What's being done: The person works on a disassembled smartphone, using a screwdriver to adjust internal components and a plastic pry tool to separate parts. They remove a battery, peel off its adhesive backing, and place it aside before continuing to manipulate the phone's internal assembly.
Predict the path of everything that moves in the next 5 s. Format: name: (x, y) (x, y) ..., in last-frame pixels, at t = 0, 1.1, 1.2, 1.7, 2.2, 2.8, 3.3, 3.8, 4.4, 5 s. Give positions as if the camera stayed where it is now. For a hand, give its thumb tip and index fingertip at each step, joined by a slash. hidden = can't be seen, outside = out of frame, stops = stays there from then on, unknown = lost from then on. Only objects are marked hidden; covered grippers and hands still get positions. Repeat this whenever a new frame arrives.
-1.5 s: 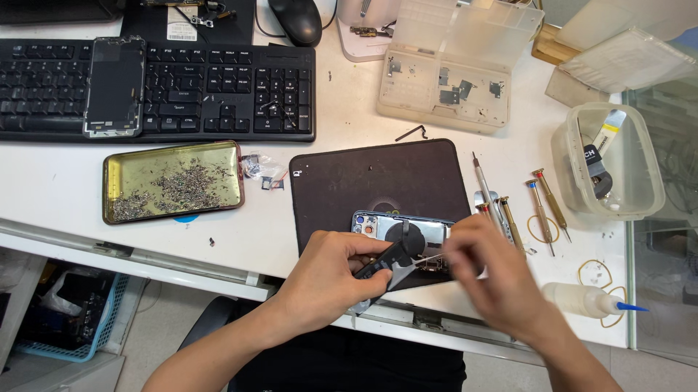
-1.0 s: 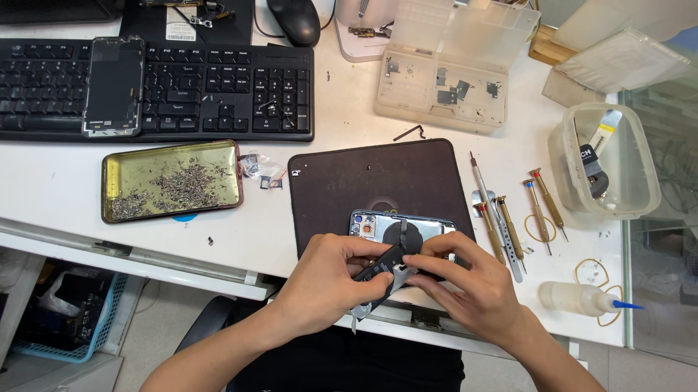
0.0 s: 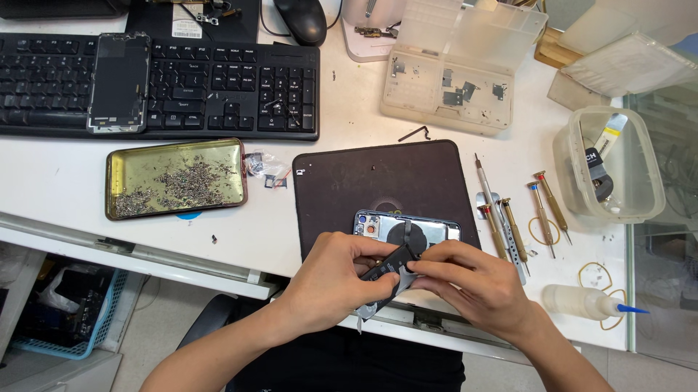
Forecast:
right hand: (417, 288)/(413, 262) (427, 294)/(429, 281) (428, 297)/(420, 279) (416, 292)/(415, 269) (422, 280)/(430, 269) (422, 296)/(411, 276) (421, 285)/(427, 270) (424, 293)/(428, 285) (410, 282)/(411, 264) (412, 273)/(418, 266)

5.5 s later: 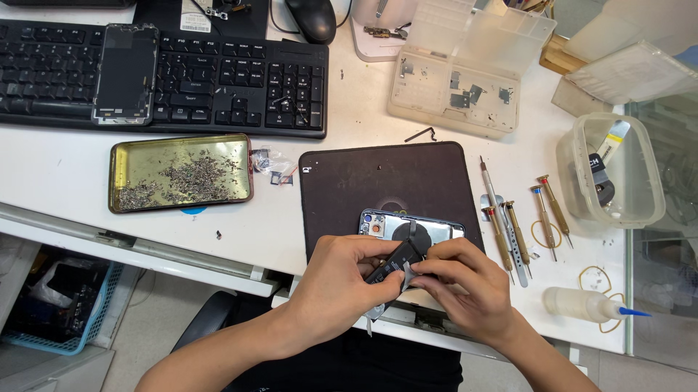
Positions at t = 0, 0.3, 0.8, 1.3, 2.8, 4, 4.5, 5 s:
left hand: (403, 278)/(416, 253) (401, 280)/(415, 259) (399, 282)/(411, 260) (395, 286)/(408, 269) (394, 287)/(407, 271) (397, 269)/(411, 249) (402, 274)/(416, 253) (402, 266)/(416, 246)
right hand: (414, 280)/(415, 265) (413, 278)/(420, 263) (431, 276)/(437, 263) (439, 300)/(430, 283) (418, 298)/(424, 279) (416, 277)/(413, 258) (422, 272)/(431, 262) (420, 269)/(429, 265)

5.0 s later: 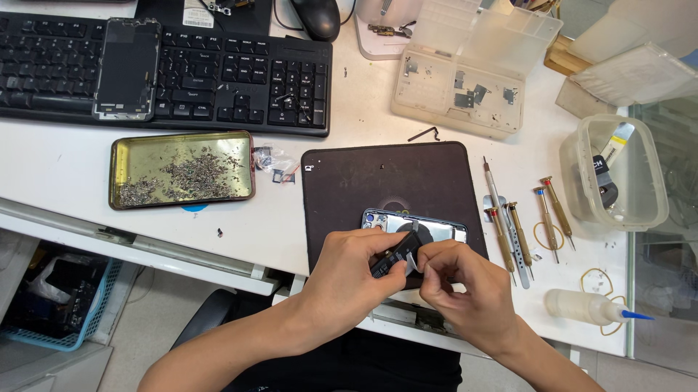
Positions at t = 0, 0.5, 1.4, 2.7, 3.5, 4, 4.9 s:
white stretchy adhesive strip: (411, 264) (409, 262) (415, 262) (417, 259) (425, 267) (432, 268) (449, 267)
left hand: (407, 265)/(421, 245) (405, 263)/(418, 245) (403, 262)/(419, 242) (394, 258)/(406, 229) (396, 272)/(410, 252) (391, 271)/(401, 250) (388, 269)/(397, 245)
right hand: (424, 269)/(434, 264) (418, 273)/(422, 260) (416, 279)/(420, 258) (441, 274)/(435, 273) (416, 287)/(413, 268) (447, 272)/(445, 276) (475, 270)/(475, 274)

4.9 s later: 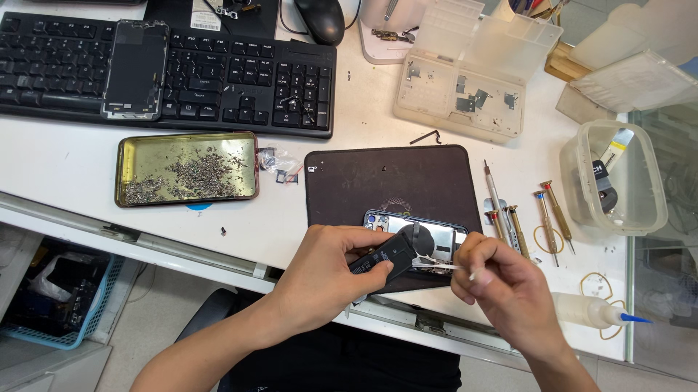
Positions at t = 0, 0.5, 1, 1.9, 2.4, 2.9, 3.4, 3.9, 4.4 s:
black phone battery: (382, 260) (384, 268) (389, 282) (389, 278) (388, 282) (387, 281) (385, 285) (384, 296) (388, 316)
white stretchy adhesive strip: (449, 268) (425, 270) (431, 279) (414, 266) (420, 277) (421, 284) (446, 286) (423, 294) (437, 317)
left hand: (389, 268)/(398, 245) (395, 276)/(402, 251) (407, 283)/(408, 275) (403, 275)/(405, 265) (407, 286)/(409, 274) (406, 279)/(407, 269) (404, 289)/(406, 276) (405, 305)/(411, 293) (407, 330)/(416, 314)
right hand: (475, 271)/(475, 275) (419, 274)/(421, 263) (426, 284)/(435, 282) (419, 275)/(421, 261) (426, 286)/(435, 276) (428, 301)/(438, 293) (448, 296)/(449, 285) (425, 297)/(421, 287) (434, 317)/(440, 318)

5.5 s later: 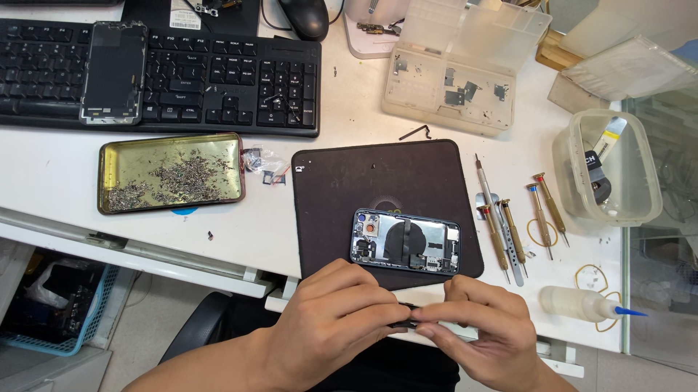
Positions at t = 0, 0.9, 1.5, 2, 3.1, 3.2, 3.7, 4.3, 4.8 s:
black phone battery: (395, 318) (394, 311) (384, 306) (385, 308) (382, 303) (382, 303) (383, 300) stops
white stretchy adhesive strip: (417, 314) (437, 332) (433, 338) (433, 346) (424, 339) (424, 340) (438, 339) (432, 338) (438, 331)
left hand: (399, 334)/(405, 308) (401, 356)/(407, 344) (403, 365)/(404, 352) (402, 363)/(404, 351) (404, 353)/(405, 342) (403, 358)/(404, 344) (397, 361)/(406, 347) (404, 359)/(408, 345) (398, 360)/(403, 345)
right hand: (419, 328)/(420, 306) (429, 328)/(431, 340) (437, 319)/(432, 335) (432, 334)/(433, 339) (422, 338)/(429, 333) (430, 333)/(438, 331) (430, 349)/(432, 318) (429, 333)/(434, 328) (442, 323)/(442, 321)

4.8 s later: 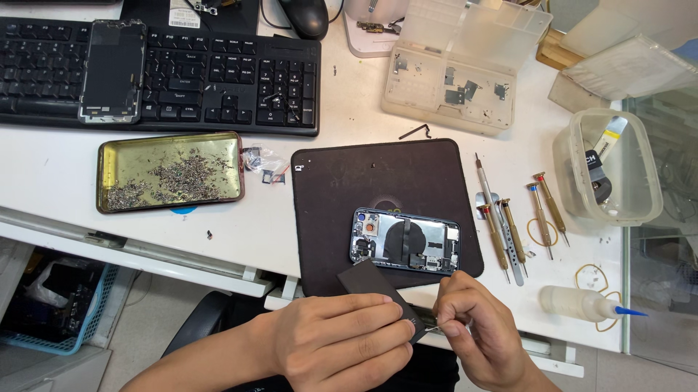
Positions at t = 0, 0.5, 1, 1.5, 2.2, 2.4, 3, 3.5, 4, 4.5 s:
black phone battery: (378, 294) (364, 281) (302, 235) (323, 238) (345, 281) (356, 278) (357, 277) (358, 279) (362, 293) (353, 300)
white stretchy adhesive strip: (438, 328) (453, 283) (431, 269) (404, 279) hidden hidden hidden hidden hidden hidden
left hand: (397, 357)/(403, 342) (366, 307)/(364, 292) (307, 227)/(298, 203) (327, 223)/(323, 206) (349, 254)/(346, 242) (361, 283)/(358, 271) (363, 285)/(358, 276) (361, 281)/(359, 272) (353, 291)/(348, 258) (367, 323)/(357, 289)
right hand: (442, 319)/(442, 318) (465, 288)/(457, 286) (443, 278)/(440, 263) (405, 279)/(403, 260) (382, 323)/(371, 312) (391, 334)/(377, 322) (384, 330)/(387, 313) (380, 325)/(385, 321) (397, 319)/(403, 310) (395, 314)/(398, 301)

